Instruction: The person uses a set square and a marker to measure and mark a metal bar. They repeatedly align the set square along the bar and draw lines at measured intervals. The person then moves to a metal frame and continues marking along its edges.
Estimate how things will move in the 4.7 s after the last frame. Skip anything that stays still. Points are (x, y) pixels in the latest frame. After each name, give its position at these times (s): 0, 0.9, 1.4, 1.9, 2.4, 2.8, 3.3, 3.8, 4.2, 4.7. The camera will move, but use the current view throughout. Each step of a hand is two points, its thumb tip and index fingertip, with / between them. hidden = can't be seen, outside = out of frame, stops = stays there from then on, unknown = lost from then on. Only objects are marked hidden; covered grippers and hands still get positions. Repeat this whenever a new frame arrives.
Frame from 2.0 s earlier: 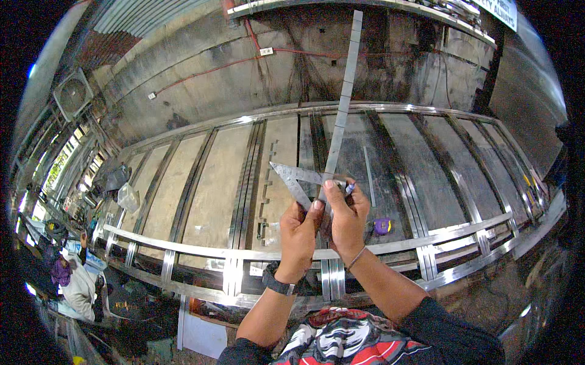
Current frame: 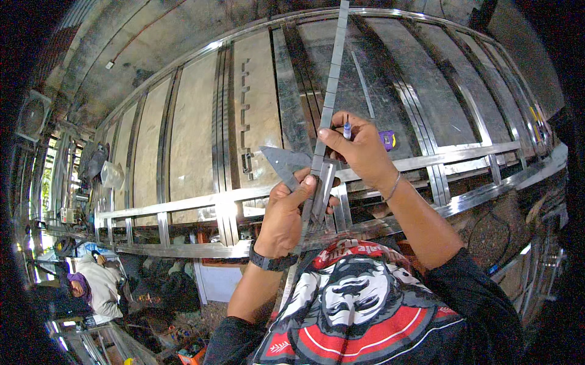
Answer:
long flat metal bar with marked lines: (323, 137) (318, 125) (318, 125) (309, 127) (299, 127) (308, 129) (306, 132) (308, 132) (309, 130) (298, 128)
metal triangular set square: (294, 168) (290, 162) (290, 163) (283, 163) (273, 158) (279, 162) (276, 163) (276, 163) (278, 164) (279, 154)
blue and white marker pen: (347, 130) (341, 125) (341, 127) (345, 120) (334, 132) (329, 142) (324, 145) (330, 145) (357, 115) (330, 148)
left hand: (311, 177)/(323, 169) (308, 173)/(318, 165) (309, 174)/(319, 166) (301, 174)/(311, 164) (292, 170)/(303, 161) (299, 175)/(312, 163) (297, 175)/(308, 164) (299, 177)/(310, 165) (297, 177)/(309, 168) (295, 170)/(297, 159)
right hand: (319, 135)/(325, 135) (314, 130)/(318, 132) (315, 132)/(319, 133) (330, 114)/(322, 117) (335, 136)/(328, 132) (319, 151)/(311, 143) (319, 153)/(310, 146) (327, 154)/(320, 150) (342, 119)/(336, 111) (311, 157)/(313, 155)

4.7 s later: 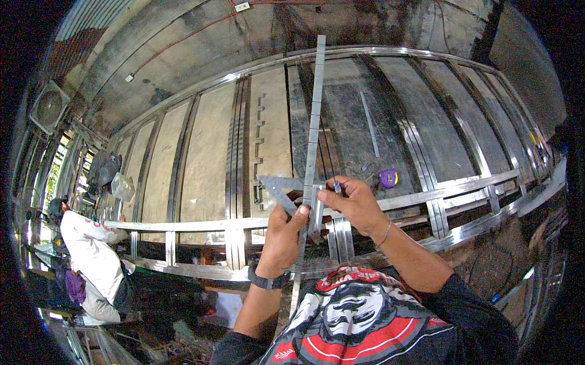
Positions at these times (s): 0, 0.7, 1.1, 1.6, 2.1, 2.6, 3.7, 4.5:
long flat metal bar with marked lines: (311, 169) (320, 171) (324, 167) (321, 167) (315, 172) (315, 172) (325, 177) (324, 179)
metal triangular set square: (292, 191) (304, 168) (307, 169) (302, 173) (295, 177) (296, 177) (302, 184) (301, 185)
blue and white marker pen: (337, 188) (347, 169) (346, 170) (341, 176) (348, 188) (349, 188) (350, 169) (343, 171)
left hand: (306, 206)/(309, 196) (313, 215)/(320, 204) (317, 216)/(322, 206) (314, 193)/(320, 184) (309, 195)/(319, 190) (310, 198)/(319, 192) (317, 202)/(325, 202) (316, 204)/(325, 204)
right hand: (321, 195)/(323, 194) (331, 168)/(331, 171) (324, 174)/(325, 174) (321, 181)/(322, 178) (323, 185)/(323, 181) (323, 185)/(322, 183) (342, 174)/(333, 165) (345, 180)/(332, 170)

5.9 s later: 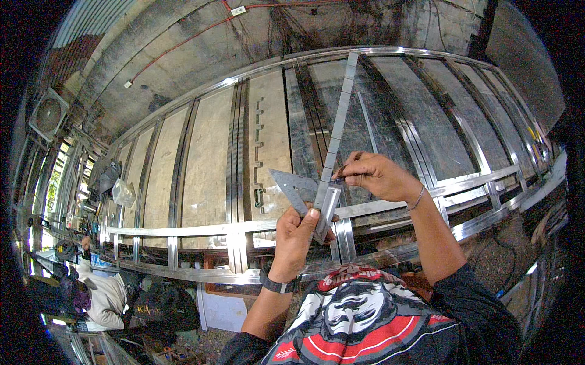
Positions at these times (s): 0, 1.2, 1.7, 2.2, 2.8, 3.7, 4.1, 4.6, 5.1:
metal triangular set square: (302, 189) (304, 170) (312, 156) (310, 155) (304, 162) (302, 165) (301, 168) (299, 173) (304, 177)
blue and white marker pen: (345, 176) (348, 172) (350, 158) (352, 159) (351, 168) (346, 170) (354, 172) (352, 156) (353, 160)
left hand: (316, 209)/(324, 208) (317, 213)/(321, 205) (317, 212)/(325, 204) (320, 212)/(326, 203) (320, 186)/(328, 190) (316, 188)/(328, 191) (315, 192)/(328, 195) (315, 196)/(327, 201) (319, 200)/(330, 204)
right hand: (347, 184)/(341, 179) (333, 176)/(331, 179) (330, 164)/(332, 163) (327, 163)/(330, 163) (325, 170)/(328, 173) (329, 173)/(331, 174) (335, 177)/(333, 172) (351, 162)/(345, 151) (345, 168)/(338, 159)

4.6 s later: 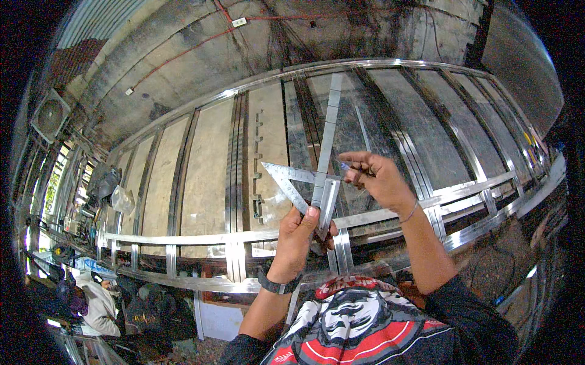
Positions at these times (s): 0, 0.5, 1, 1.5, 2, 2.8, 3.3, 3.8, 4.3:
long flat metal bar with marked lines: (317, 195) (322, 198) (321, 198) (315, 198) (319, 200) (327, 198) (327, 187) (324, 183) (323, 181)
metal triangular set square: (297, 183) (302, 187) (301, 187) (296, 188) (300, 187) (311, 154) (309, 155) stops
blue and white marker pen: (348, 167) (349, 171) (345, 174) (350, 176) (345, 186) (359, 154) (360, 159) (356, 159) hidden
left hand: (313, 206)/(324, 210) (316, 209)/(327, 214) (316, 210)/(326, 213) (311, 210)/(322, 214) (316, 210)/(322, 207) (323, 211)/(324, 194) (322, 192)/(331, 196) (318, 187)/(327, 195) (321, 184)/(328, 191)
right hand: (348, 173)/(341, 162) (341, 178)/(335, 170) (342, 180)/(336, 174) (350, 178)/(346, 172) (331, 193)/(329, 189) (336, 158)/(335, 160) stops

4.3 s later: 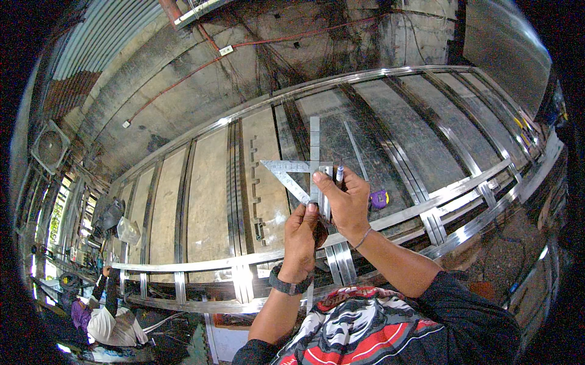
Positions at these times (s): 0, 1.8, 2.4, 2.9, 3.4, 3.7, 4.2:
long flat metal bar with marked lines: (314, 199) (312, 205) (317, 204) (317, 205) (319, 206) (315, 205) (333, 201)
metal triangular set square: (295, 175) (294, 182) (299, 182) (298, 183) (300, 184) (297, 185) (321, 182)
blue and white marker pen: hidden (337, 182) (342, 162) (339, 164) (339, 168) (346, 168) (359, 186)
left hand: (312, 202)/(320, 208) (309, 210)/(318, 215) (315, 211)/(326, 215) (314, 211)/(325, 218) (316, 212)/(327, 218) (313, 213)/(324, 218) (329, 207)/(333, 218)

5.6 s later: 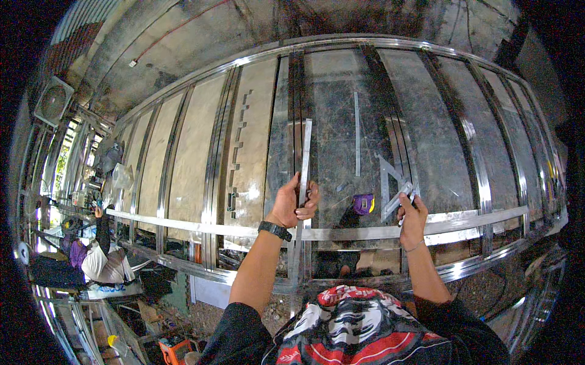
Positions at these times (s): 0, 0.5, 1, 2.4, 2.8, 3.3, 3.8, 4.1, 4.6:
long flat metal bar with marked lines: (303, 192) (303, 199) (308, 214) (333, 202) stops
metal triangular set square: (393, 185) (391, 188) (340, 186) (315, 180) stops
blue and white marker pen: (410, 196) (410, 199) (371, 187) (364, 192) (363, 193) (364, 193) (371, 189) (363, 184) (352, 179)
left hand: (298, 172)/(311, 194) (293, 178)/(308, 183) (310, 184)/(312, 180) (333, 184)/(332, 185) stops
right hand: (402, 195)/(403, 199) (401, 197)/(401, 201) (360, 191)/(361, 190) (345, 196)/(350, 193) (345, 196)/(349, 193) (345, 196)/(349, 194) (366, 189)/(364, 186) (368, 191)/(369, 182) (362, 188)/(364, 180)

